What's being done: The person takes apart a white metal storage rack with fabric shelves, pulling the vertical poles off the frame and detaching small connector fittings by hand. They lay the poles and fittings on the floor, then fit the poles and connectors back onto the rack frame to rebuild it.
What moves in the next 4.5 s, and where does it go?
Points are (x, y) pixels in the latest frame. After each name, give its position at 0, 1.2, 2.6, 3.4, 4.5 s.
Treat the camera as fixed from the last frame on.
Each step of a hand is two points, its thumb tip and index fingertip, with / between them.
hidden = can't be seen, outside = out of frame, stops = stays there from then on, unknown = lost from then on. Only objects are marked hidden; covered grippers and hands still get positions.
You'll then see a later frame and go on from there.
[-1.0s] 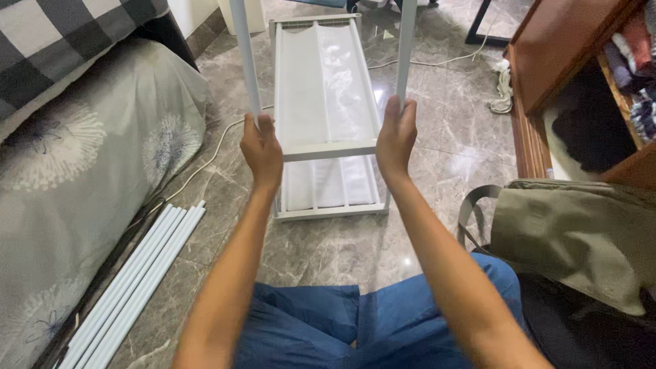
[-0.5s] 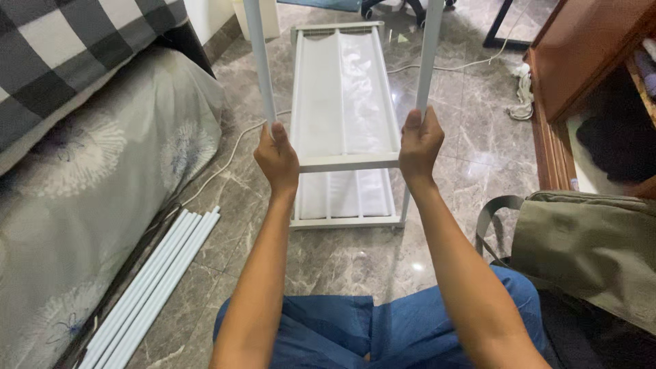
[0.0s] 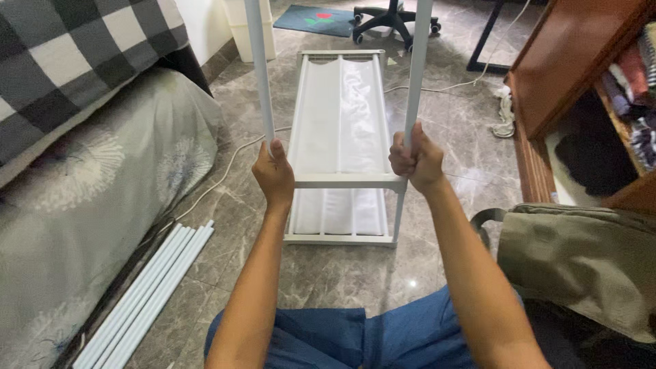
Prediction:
white metal pole: (260, 70) (267, 69) (280, 77) (287, 83) (281, 112)
white metal pole: (418, 70) (422, 64) (438, 69) (322, 82) (332, 113)
left hand: (275, 138)/(281, 155) (282, 137)/(283, 147) (289, 145)/(292, 158) (294, 149)/(296, 158) (268, 139)/(284, 170)
right hand: (423, 121)/(407, 153) (403, 137)/(403, 148) (418, 134)/(411, 160) (343, 143)/(344, 138) (333, 149)/(342, 134)

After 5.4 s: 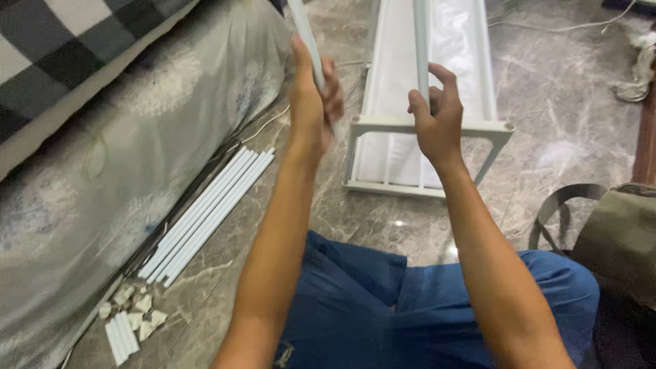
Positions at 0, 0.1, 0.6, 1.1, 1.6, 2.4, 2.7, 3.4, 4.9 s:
white metal pole: (311, 46) (307, 87) (280, 149) (260, 215) (237, 236) (243, 231) (232, 222) (234, 230) (234, 230)
white metal pole: (421, 46) (407, 66) (325, 145) (272, 208) (260, 218) (252, 217) (235, 214) (229, 224) (229, 224)
white rack with fabric shelves: (428, 80) (428, 80) (428, 80) (428, 80) (428, 80) (428, 80) (428, 80) (428, 80) (395, 89)
left hand: (293, 50)/(327, 79) (303, 98)/(332, 119) (337, 212)/(356, 217) (223, 190)/(235, 182) (178, 253)/(188, 246) (204, 260)/(218, 257) (201, 243)/(223, 238) (331, 150)/(329, 138) (327, 99)/(305, 75)
right hand: (411, 95)/(426, 69) (401, 124)/(411, 100) (359, 233)/(367, 218) (357, 262)/(359, 247) (326, 187)/(328, 176) (291, 177)/(302, 165) (317, 181)/(316, 170) (492, 171)/(507, 157) (497, 88)/(516, 68)

